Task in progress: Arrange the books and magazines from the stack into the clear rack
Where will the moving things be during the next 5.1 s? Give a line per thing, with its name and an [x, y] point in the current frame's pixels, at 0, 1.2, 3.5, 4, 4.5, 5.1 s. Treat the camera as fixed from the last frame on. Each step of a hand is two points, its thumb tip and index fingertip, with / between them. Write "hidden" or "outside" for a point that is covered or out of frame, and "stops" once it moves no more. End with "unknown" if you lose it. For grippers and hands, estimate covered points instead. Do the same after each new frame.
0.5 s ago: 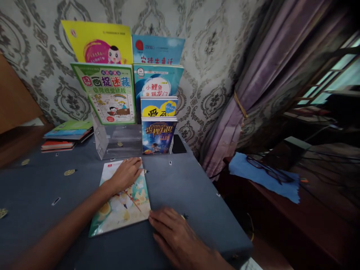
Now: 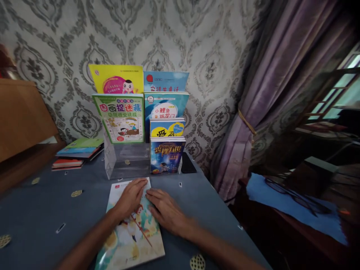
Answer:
white illustrated Journey to the West book: [130, 221] [133, 221] [137, 223] [132, 209] [126, 181] [119, 115]
left hand: [142, 187]/[149, 182] [118, 179]/[117, 178] [99, 196]/[122, 193] [98, 195]/[110, 199] [102, 181]/[108, 182] [93, 112]/[97, 120]
right hand: [149, 207]/[143, 197] [148, 192]/[144, 182] [156, 212]/[146, 196] [152, 212]/[145, 198] [144, 180]/[141, 172] [137, 116]/[140, 109]

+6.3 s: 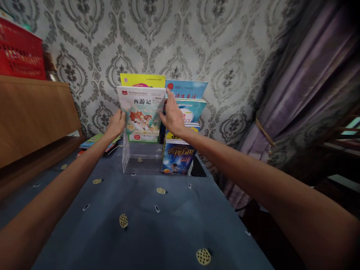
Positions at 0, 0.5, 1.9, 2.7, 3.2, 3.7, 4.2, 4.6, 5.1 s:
white illustrated Journey to the West book: [142, 116] [142, 118] [143, 122] stops
left hand: [126, 109]/[126, 114] [125, 115]/[126, 121] [126, 121]/[127, 124] [127, 109]/[128, 96] [127, 108]/[129, 96] [130, 107]/[129, 104] [129, 107]/[129, 104] [129, 115]/[130, 111] [127, 115]/[128, 112]
right hand: [158, 109]/[160, 90] [161, 107]/[158, 95] [164, 113]/[157, 100] [163, 112]/[156, 102] [164, 111]/[156, 103] [155, 131]/[154, 124] [147, 130]/[152, 125] [147, 135]/[152, 128] [146, 139]/[150, 131]

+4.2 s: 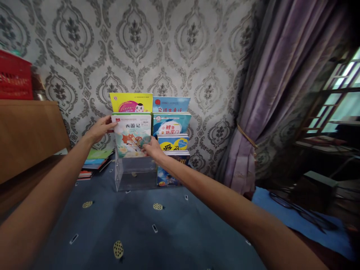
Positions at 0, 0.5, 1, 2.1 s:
left hand: [120, 123]/[120, 119] [120, 131]/[121, 126] [118, 131]/[119, 128] [163, 133]/[152, 117]
right hand: [138, 144]/[143, 138] [139, 149]/[144, 141] [138, 153]/[141, 145] unknown

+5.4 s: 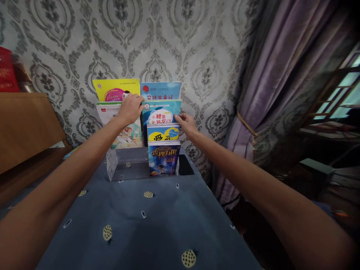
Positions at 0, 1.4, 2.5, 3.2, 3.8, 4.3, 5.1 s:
left hand: [144, 105]/[144, 103] [146, 149]/[148, 143] [139, 145]/[141, 136] [143, 142]/[146, 134] [144, 142]/[146, 135] [146, 147]/[150, 140] [146, 145]/[148, 134]
right hand: [173, 114]/[176, 119] [184, 139]/[179, 138] [184, 132]/[181, 127] [180, 126]/[177, 126] [180, 124]/[178, 132] [181, 127]/[179, 135] [181, 125]/[177, 132]

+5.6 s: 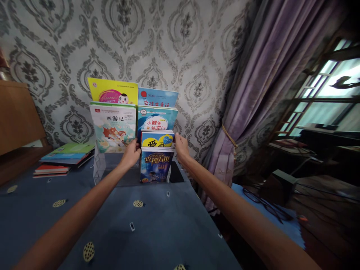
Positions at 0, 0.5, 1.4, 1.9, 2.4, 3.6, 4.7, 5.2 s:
thin book with lime green back cover: [74, 149] [74, 149] [77, 146] [74, 150] [72, 150] hidden [47, 201] [51, 210]
left hand: [141, 149]/[143, 139] [127, 158]/[132, 150] [89, 153]/[86, 152] [82, 158]/[83, 158] [78, 159]/[75, 157] unknown

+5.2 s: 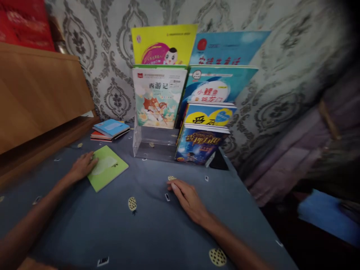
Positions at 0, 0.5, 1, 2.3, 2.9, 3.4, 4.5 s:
thin book with lime green back cover: [105, 167] [105, 183] [133, 207] [182, 211] [180, 207] [178, 227] [181, 208]
left hand: [96, 159]/[95, 154] [103, 171]/[109, 161] [134, 189]/[141, 174] [178, 190]/[177, 177] [176, 190]/[175, 176] [174, 210]/[174, 191] [160, 183]/[177, 185]
right hand: [171, 184]/[165, 188] [171, 186]/[166, 191] [168, 192]/[163, 192] [195, 184]/[188, 181] [189, 190]/[185, 181] [191, 220]/[186, 203] [208, 219]/[200, 212]

